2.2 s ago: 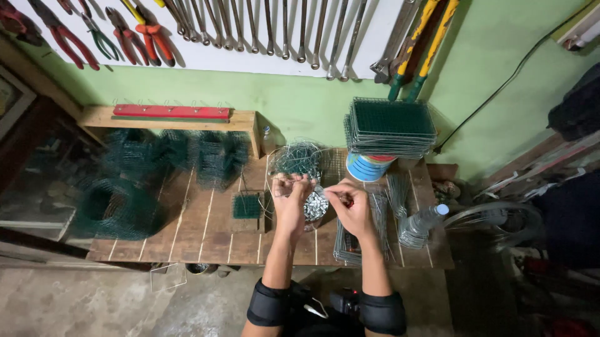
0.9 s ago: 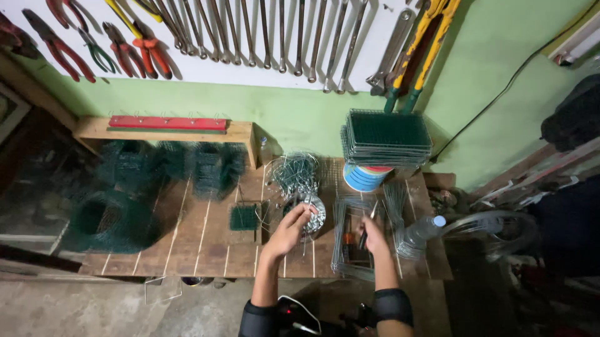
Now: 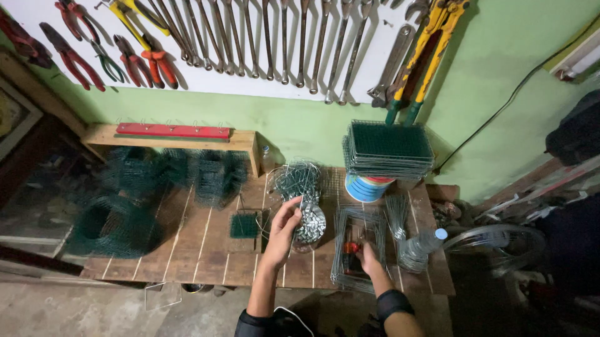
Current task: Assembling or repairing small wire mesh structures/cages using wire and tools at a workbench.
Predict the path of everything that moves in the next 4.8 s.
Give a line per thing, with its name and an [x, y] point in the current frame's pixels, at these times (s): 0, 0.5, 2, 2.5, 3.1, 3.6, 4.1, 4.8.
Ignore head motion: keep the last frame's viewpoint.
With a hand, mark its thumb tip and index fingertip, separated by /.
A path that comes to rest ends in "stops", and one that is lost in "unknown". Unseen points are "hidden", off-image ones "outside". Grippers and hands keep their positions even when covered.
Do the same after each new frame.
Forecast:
bent silver wire piece: [300, 204] [303, 200] [297, 200] [295, 199] [292, 195] [290, 187] [274, 181] [271, 181]
screwdriver with orange and black handle: [346, 248] [346, 248] [352, 250] [348, 256] [362, 257] [357, 230] [329, 197] [318, 195]
left hand: [300, 212]/[303, 199] [304, 210]/[305, 193] [299, 212]/[299, 195] [298, 212]/[297, 194] [293, 207]/[293, 189] [290, 199]/[293, 181] [273, 190]/[276, 174] [267, 191]/[272, 176]
right hand: [362, 238]/[358, 240] [358, 237]/[359, 234] [355, 246]/[360, 249] [343, 249]/[347, 253] [365, 250]/[362, 256] [364, 243]/[357, 222] [337, 211]/[333, 188] [335, 212]/[326, 188]

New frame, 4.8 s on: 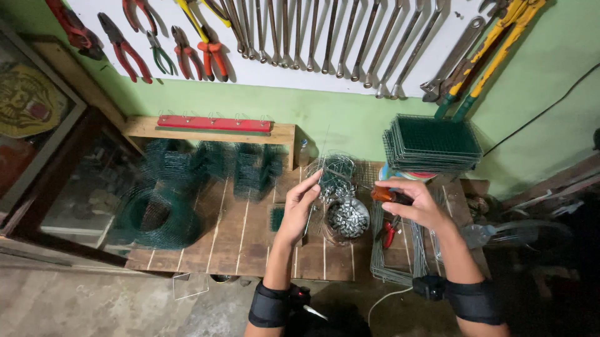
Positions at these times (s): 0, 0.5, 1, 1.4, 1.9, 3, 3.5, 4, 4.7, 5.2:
screwdriver with orange and black handle: [382, 194] [386, 191] [390, 195] [387, 197] [387, 202] [381, 195] [381, 192] [379, 206] [377, 201] [373, 200]
left hand: [317, 188]/[320, 173] [322, 189]/[326, 176] [325, 189]/[330, 176] [326, 191]/[330, 176] [326, 191]/[331, 178] [326, 189]/[330, 179] [323, 188]/[328, 178] stops
right hand: [385, 209]/[377, 186] [391, 204]/[381, 181] [401, 198]/[376, 186] [396, 201]/[372, 188] [386, 195]/[365, 202] [381, 197]/[364, 194] [370, 200]/[366, 180] [376, 206]/[363, 211] [369, 208]/[356, 190] [367, 203]/[362, 182]

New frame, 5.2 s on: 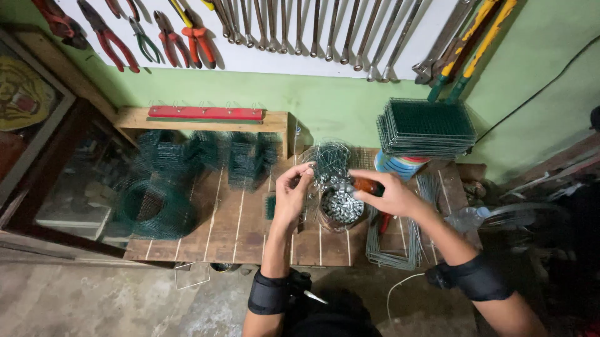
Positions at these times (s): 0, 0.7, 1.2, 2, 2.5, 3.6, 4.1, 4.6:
bent silver wire piece: [310, 169] [310, 175] [306, 174] [307, 173] [313, 173] [284, 181] [308, 182] [313, 179]
screwdriver with orange and black handle: [364, 184] [371, 191] [371, 190] [369, 174] [364, 182] [383, 226] hidden hidden
left hand: [311, 172]/[314, 165] [313, 178]/[318, 172] [313, 176]/[318, 171] [316, 176]/[319, 168] [315, 178]/[316, 165] [326, 184]/[324, 170] [336, 189]/[328, 177] [330, 191]/[320, 175]
right hand: [357, 188]/[352, 167] [372, 189]/[352, 183] [372, 188]/[351, 182] [365, 179]/[349, 173] [354, 183]/[350, 170] [381, 240]/[388, 238] [344, 185]/[338, 178] [333, 185]/[329, 182]

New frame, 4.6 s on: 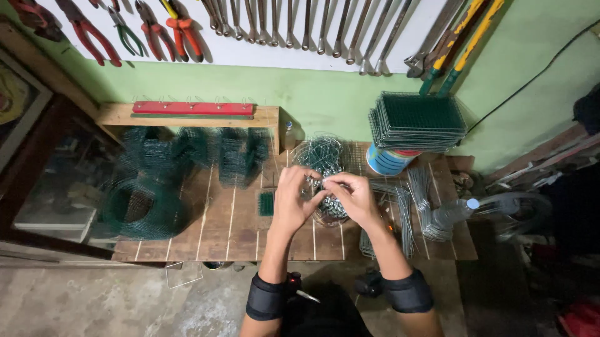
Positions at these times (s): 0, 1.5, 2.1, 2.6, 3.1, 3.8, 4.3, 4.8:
bent silver wire piece: [309, 180] [295, 172] [287, 172] [298, 165] [299, 164] [317, 161] stops
red and black needle-nose pliers: [378, 215] [378, 215] [378, 215] [387, 201] [381, 202] hidden hidden hidden
left hand: [328, 192]/[316, 176] [321, 184]/[308, 161] [314, 186]/[301, 164] [326, 183]/[316, 162] [328, 185]/[314, 162] [341, 184]/[328, 159] stops
right hand: [329, 185]/[325, 182] [351, 208]/[358, 202] [377, 206]/[380, 198] [364, 200]/[372, 201] [356, 209]/[370, 204] [401, 193]/[385, 187] [386, 193]/[370, 189] [381, 191]/[377, 185]

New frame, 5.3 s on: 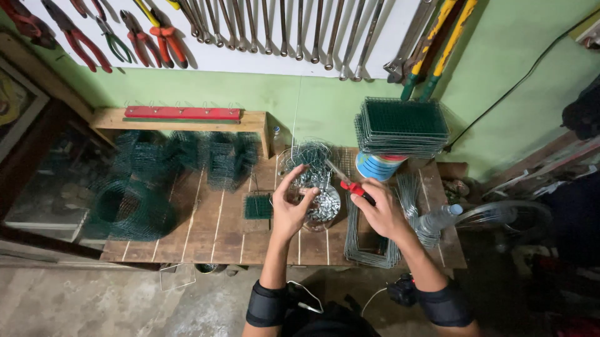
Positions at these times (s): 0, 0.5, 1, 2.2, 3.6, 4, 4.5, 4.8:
bent silver wire piece: [292, 168] [292, 168] [293, 169] [302, 173] [308, 171] [297, 169] [283, 167] [281, 166]
red and black needle-nose pliers: [352, 186] [352, 186] [353, 187] [357, 193] [369, 164] [360, 172] [360, 227] [361, 230]
left hand: [316, 190]/[303, 164] [315, 190]/[304, 165] [316, 192]/[303, 165] [315, 193]/[303, 167] [325, 197]/[314, 170] [310, 189]/[298, 167] [295, 182]/[291, 167] [290, 177]/[288, 167]
right hand: [353, 196]/[358, 194] [353, 195]/[364, 198] [354, 196]/[356, 197] [352, 201]/[350, 184] [349, 178]/[361, 157] [352, 177]/[354, 171] [359, 226]/[360, 228] [358, 232]/[360, 233]

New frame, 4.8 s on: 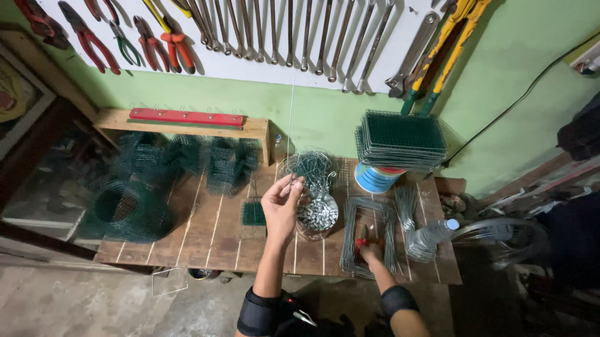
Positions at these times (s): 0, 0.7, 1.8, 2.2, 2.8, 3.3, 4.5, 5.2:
bent silver wire piece: [289, 173] [279, 156] [297, 171] [284, 172] [280, 163] [280, 163] [283, 163] [284, 165]
screwdriver with orange and black handle: hidden hidden [383, 241] [383, 242] [384, 244] [387, 242] [336, 186] [335, 187]
left hand: [297, 184]/[295, 175] [289, 160]/[291, 157] [296, 179]/[301, 171] [286, 175]/[285, 165] [281, 170]/[284, 163] [281, 171]/[282, 163] [284, 173]/[285, 162] [284, 175]/[285, 164]
right hand: [359, 244]/[361, 246] [341, 169]/[338, 158] [327, 185]/[330, 178] [366, 211]/[370, 213] [370, 249]/[377, 242] [371, 249]/[378, 240] [338, 199]/[335, 177] [337, 200]/[331, 179]

